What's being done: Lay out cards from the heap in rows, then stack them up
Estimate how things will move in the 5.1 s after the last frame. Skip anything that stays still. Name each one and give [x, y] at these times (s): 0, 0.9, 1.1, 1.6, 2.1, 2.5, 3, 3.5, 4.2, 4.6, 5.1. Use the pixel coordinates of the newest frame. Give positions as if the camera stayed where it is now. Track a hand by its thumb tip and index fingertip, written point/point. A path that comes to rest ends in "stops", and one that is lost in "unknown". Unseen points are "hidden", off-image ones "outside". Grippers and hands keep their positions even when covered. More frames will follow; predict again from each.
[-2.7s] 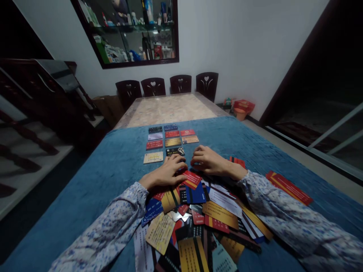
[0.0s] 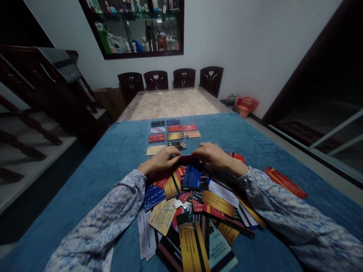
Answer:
red card with gold stripes: [187, 159] [188, 155] [188, 155] [187, 154] [188, 153] [187, 151] [184, 139] [176, 126] stops
left hand: [178, 157]/[180, 160] [178, 157]/[184, 152] [177, 158]/[184, 152] [177, 157]/[184, 153] [180, 158]/[184, 150] [180, 158]/[183, 148] [176, 148]/[179, 138] [170, 134]/[171, 130] [169, 133]/[170, 131] stops
right hand: [196, 156]/[192, 158] [194, 159]/[191, 150] [194, 158]/[190, 149] [196, 158]/[190, 148] [195, 156]/[191, 147] [196, 155]/[191, 146] [194, 146]/[187, 137] [185, 132]/[183, 129] [181, 132]/[179, 128] stops

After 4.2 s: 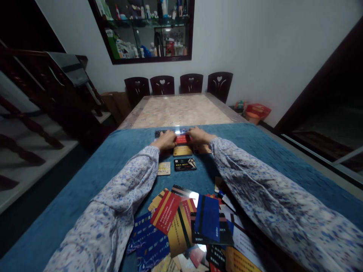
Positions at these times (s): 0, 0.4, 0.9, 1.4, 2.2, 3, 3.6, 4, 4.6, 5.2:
blue card with black stripe: [208, 218] [208, 218] [208, 218] [208, 218] [208, 218] [208, 217] [205, 213] [201, 202] [200, 197] [201, 195]
left hand: [175, 144]/[177, 142] [175, 144]/[176, 143] [174, 145]/[175, 144] [173, 144]/[176, 144] [179, 150]/[183, 146] [196, 206]/[198, 200] [196, 217]/[204, 215] [189, 202]/[195, 203] [192, 202]/[189, 196] [192, 199]/[185, 198]
right hand: [188, 144]/[187, 139] [188, 144]/[186, 139] [187, 144]/[186, 140] [189, 144]/[187, 140] [192, 144]/[188, 137] [214, 197]/[198, 193] [215, 208]/[196, 196] [206, 204]/[196, 191] [210, 201]/[200, 189] [213, 199]/[205, 195]

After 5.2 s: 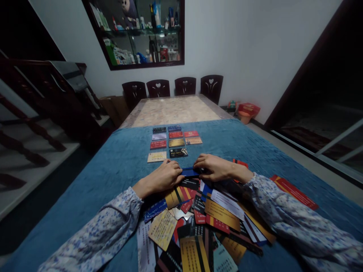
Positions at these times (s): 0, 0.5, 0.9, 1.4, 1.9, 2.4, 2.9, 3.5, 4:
blue card with black stripe: [190, 172] [189, 167] [188, 165] [188, 161] [190, 159] [184, 159] [181, 159] [181, 161] [180, 158]
left hand: [184, 177]/[179, 178] [180, 167]/[180, 173] [179, 165]/[175, 173] [177, 164]/[178, 170] [179, 166]/[182, 167] [175, 162]/[179, 157] [172, 161]/[176, 160] [174, 165]/[178, 161] [170, 161]/[175, 158]
right hand: [201, 176]/[195, 175] [203, 169]/[195, 170] [202, 166]/[196, 169] [197, 162]/[196, 162] [195, 155]/[191, 154] [185, 158]/[181, 156] [188, 161]/[182, 157] [188, 162]/[184, 159] [189, 159]/[182, 153]

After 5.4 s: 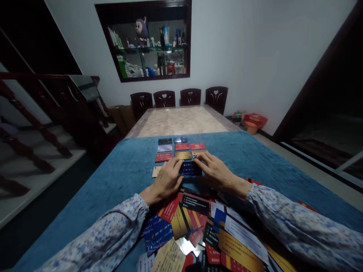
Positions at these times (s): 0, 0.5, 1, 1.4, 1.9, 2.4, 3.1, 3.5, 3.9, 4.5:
blue card with black stripe: [190, 168] [184, 151] [181, 139] stops
left hand: [180, 176]/[185, 163] [177, 159]/[181, 149] [176, 145]/[177, 141] [176, 144]/[176, 142] [176, 144]/[176, 143] [175, 144]/[177, 142] [176, 147]/[179, 144] [177, 156]/[181, 151] [181, 178]/[186, 173] [190, 209]/[197, 203]
right hand: [198, 173]/[193, 163] [193, 157]/[187, 149] [188, 144]/[185, 141] [188, 142]/[184, 140] [187, 142]/[184, 141] [188, 142]/[185, 142] [192, 143]/[188, 142] [194, 149]/[193, 152] [196, 165]/[197, 170] [200, 209]/[199, 200]

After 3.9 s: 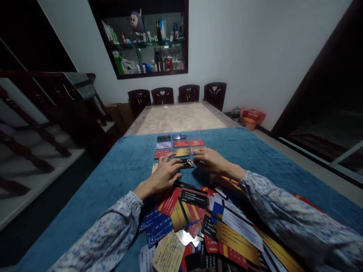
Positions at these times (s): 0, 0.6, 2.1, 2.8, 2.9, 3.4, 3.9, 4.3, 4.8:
black card with white text: [194, 198] [194, 196] [191, 186] [190, 180] [190, 180] [192, 180] [193, 173] [193, 171] [191, 176]
left hand: [180, 174]/[185, 169] [190, 203]/[196, 197] [182, 186]/[189, 185] [179, 178]/[188, 178] [179, 178]/[188, 178] [179, 178]/[185, 179] [181, 178]/[187, 179] [181, 176]/[187, 175] [185, 179]/[191, 177]
right hand: [195, 161]/[195, 166] [199, 203]/[198, 195] [199, 185]/[200, 188] [200, 179]/[198, 183] [200, 178]/[197, 181] [203, 182]/[199, 181] [202, 171]/[199, 172] [198, 168]/[195, 168] [195, 176]/[190, 176]

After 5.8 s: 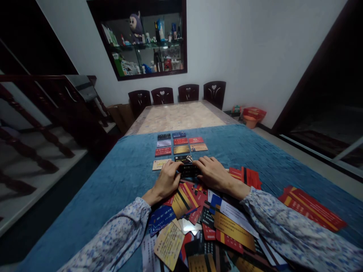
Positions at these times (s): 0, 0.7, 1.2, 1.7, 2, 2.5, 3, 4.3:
black card with white text: [188, 170] [190, 168] [185, 162] [172, 146] [166, 138] stops
left hand: [178, 173]/[184, 166] [182, 177]/[185, 164] [177, 171]/[180, 158] [165, 153]/[169, 144] [161, 144]/[164, 139] [159, 141]/[162, 137] [159, 141]/[162, 140] unknown
right hand: [198, 176]/[193, 165] [199, 173]/[192, 160] [195, 168]/[188, 157] [179, 150]/[177, 143] [174, 141]/[172, 137] [171, 139]/[170, 136] [171, 139]/[170, 137] [174, 139]/[170, 134]

